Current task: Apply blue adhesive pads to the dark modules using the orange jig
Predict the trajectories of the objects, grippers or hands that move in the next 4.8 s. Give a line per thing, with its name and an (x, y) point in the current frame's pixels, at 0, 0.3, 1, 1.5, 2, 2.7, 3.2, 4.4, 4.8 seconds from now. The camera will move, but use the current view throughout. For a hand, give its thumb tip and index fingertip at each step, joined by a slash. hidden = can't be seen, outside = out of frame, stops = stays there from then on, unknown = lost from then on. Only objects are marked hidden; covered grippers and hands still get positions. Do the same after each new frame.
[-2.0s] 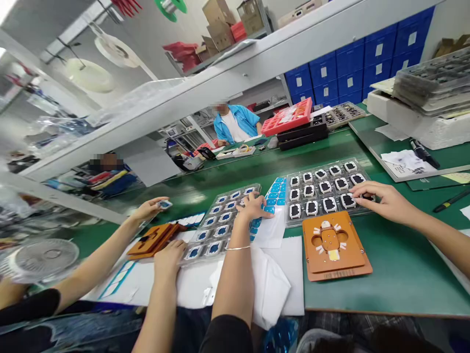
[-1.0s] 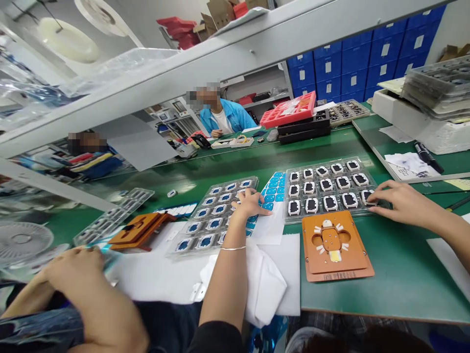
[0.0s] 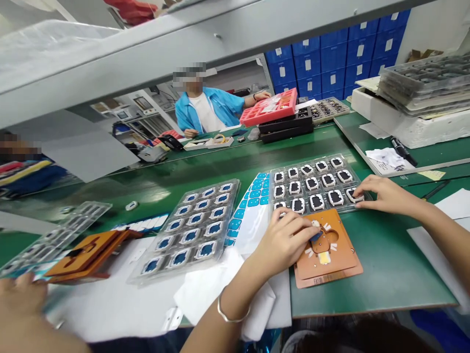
white-framed dark module: (355, 195) (355, 196) (335, 221) (335, 226) (336, 226) (337, 225) (337, 225) (334, 227) (322, 236)
left hand: (305, 231)/(320, 233) (325, 260)/(319, 238) (322, 297)/(330, 249) (323, 292)/(326, 251) (319, 291)/(327, 246) (314, 271)/(321, 248) (322, 280)/(325, 246) (323, 284)/(324, 247) (322, 261)/(313, 229)
right hand: (355, 205)/(355, 201) (353, 200)/(354, 198) (342, 231)/(340, 221) (344, 240)/(345, 233) (344, 240)/(344, 232) (345, 240)/(345, 232) (344, 238)/(345, 233) (341, 238)/(338, 228) (332, 245)/(327, 235)

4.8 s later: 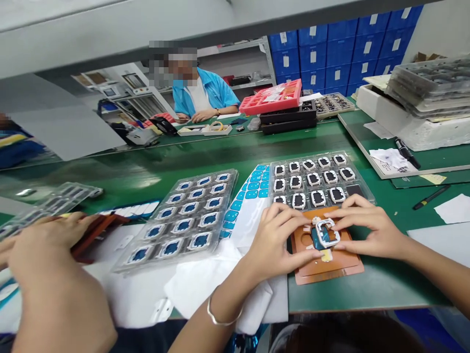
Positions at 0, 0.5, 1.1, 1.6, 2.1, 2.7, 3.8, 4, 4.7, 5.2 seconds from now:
white-framed dark module: (328, 233) (320, 235) (330, 237) (349, 208) (352, 189) hidden hidden hidden (362, 191) (362, 191)
white-framed dark module: (336, 195) (336, 195) (336, 195) (336, 195) (336, 195) (336, 195) (346, 194) (348, 195) (336, 218) (336, 221)
blue adhesive pad: (319, 238) (321, 236) (328, 237) (345, 207) (352, 189) hidden hidden hidden (363, 192) (363, 192)
blue adhesive pad: hidden hidden hidden hidden hidden hidden (264, 184) (318, 224) (324, 237) (323, 239)
left hand: (324, 258)/(316, 226) (323, 255)/(316, 224) (327, 274)/(332, 219) (271, 187)/(269, 180) (267, 197)/(258, 189) (266, 195)/(255, 192) (263, 189)/(266, 187) (305, 224)/(313, 230) (323, 245)/(327, 244) (332, 270)/(327, 245)
right hand: (334, 243)/(330, 233) (327, 248)/(325, 239) (334, 251)/(330, 225) (351, 216)/(345, 199) (357, 192)/(355, 189) (347, 208)/(342, 200) (348, 208)/(340, 203) (346, 207)/(342, 206) (346, 230)/(341, 223) (345, 235)/(339, 222)

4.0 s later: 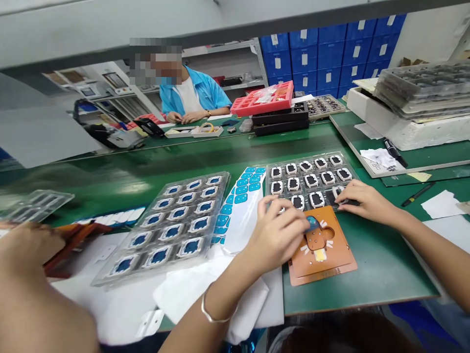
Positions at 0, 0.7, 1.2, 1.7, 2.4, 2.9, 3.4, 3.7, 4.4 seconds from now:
white-framed dark module: (341, 194) (329, 216) (330, 219) (329, 219) (314, 235) (314, 234) (315, 234) (315, 235) (330, 239)
blue adhesive pad: (311, 224) (318, 236) (318, 238) (317, 238) (314, 237) (314, 236) (315, 236) (315, 236) (328, 239)
left hand: (298, 225)/(307, 230) (317, 245)/(321, 244) (327, 269)/(321, 244) (325, 276)/(319, 248) (323, 256)/(311, 224) (322, 255)/(312, 225) (319, 252)/(313, 225) (321, 255)/(311, 228) (335, 262)/(327, 226)
right hand: (339, 206)/(335, 205) (339, 228)/(334, 222) (339, 234)/(333, 222) (339, 232)/(332, 220) (325, 245)/(319, 235) (324, 248)/(319, 236) (323, 248)/(319, 236) (323, 247)/(319, 239) (338, 258)/(326, 225)

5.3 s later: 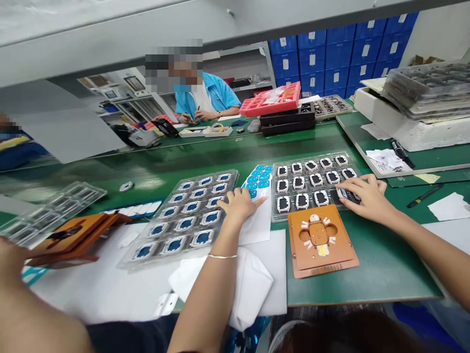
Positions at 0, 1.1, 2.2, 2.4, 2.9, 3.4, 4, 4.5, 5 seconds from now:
white-framed dark module: (321, 198) (321, 198) (319, 198) (321, 198) (333, 219) (330, 220) (318, 230) (317, 232) (325, 206)
blue adhesive pad: hidden hidden (319, 237) (319, 236) (319, 235) (319, 236) (319, 233) (318, 233) (325, 207)
left hand: (264, 195)/(251, 193) (263, 197)/(249, 194) (317, 237)/(322, 234) (321, 254)/(320, 241) (321, 263)/(321, 246) (321, 257)/(324, 243) (316, 243)/(309, 223) (322, 251)/(311, 225) (299, 201)/(295, 190)
right hand: (341, 197)/(336, 188) (333, 201)/(320, 204) (334, 203)/(319, 203) (331, 202)/(322, 199) (341, 231)/(330, 219) (336, 238)/(327, 226) (327, 246)/(323, 233) (323, 247)/(324, 236) (328, 218)/(330, 208)

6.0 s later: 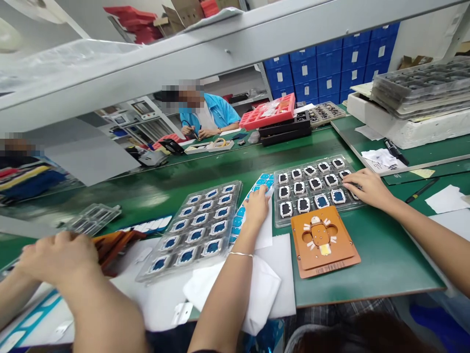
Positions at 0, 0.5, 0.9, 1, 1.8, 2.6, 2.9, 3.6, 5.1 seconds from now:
white-framed dark module: (345, 175) (345, 175) (347, 176) (352, 174) (329, 205) (327, 208) (328, 209) (315, 227) (345, 175)
blue adhesive pad: hidden (262, 189) (291, 207) (309, 228) (319, 227) (319, 228) (319, 228) (314, 227) (345, 175)
left hand: (267, 197)/(269, 191) (265, 193)/(264, 189) (284, 197)/(288, 204) (304, 220)/(307, 227) (320, 248)/(326, 232) (323, 263)/(323, 243) (324, 265)/(325, 242) (325, 249)/(316, 221) (267, 196)/(267, 193)
right hand: (345, 185)/(342, 184) (345, 185)/(344, 182) (345, 180)/(345, 179) (345, 178)/(349, 179) (336, 212)/(332, 201) (334, 220)/(329, 211) (336, 221)/(327, 211) (326, 241)/(320, 229) (349, 178)/(348, 177)

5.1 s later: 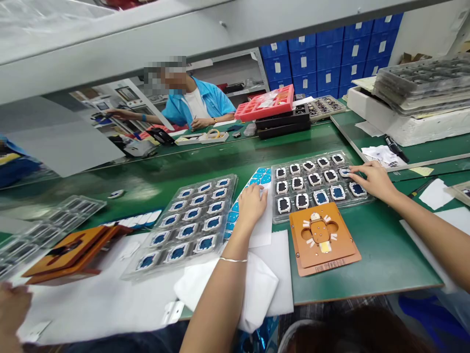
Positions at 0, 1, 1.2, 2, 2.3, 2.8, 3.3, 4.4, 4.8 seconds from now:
blue adhesive pad: hidden hidden hidden (308, 201) (317, 197) (320, 186) (321, 215) (320, 233) (320, 231)
white backing sheet: (261, 222) (261, 218) (260, 215) (275, 199) (276, 203) (292, 206) (244, 223) (254, 215) (254, 215)
left hand: (264, 191)/(264, 189) (264, 194)/(261, 186) (259, 193)/(260, 187) (304, 210)/(301, 204) (313, 221)/(310, 221) (310, 219)/(314, 215) (228, 178)/(224, 176) (301, 207)/(300, 210) (300, 202)/(305, 201)
right hand: (349, 175)/(348, 174) (344, 182)/(340, 184) (344, 181)/(339, 182) (323, 206)/(316, 201) (318, 221)/(314, 206) (331, 206)/(323, 208) (325, 214)/(320, 214) (317, 225)/(308, 226) (322, 207)/(321, 211)

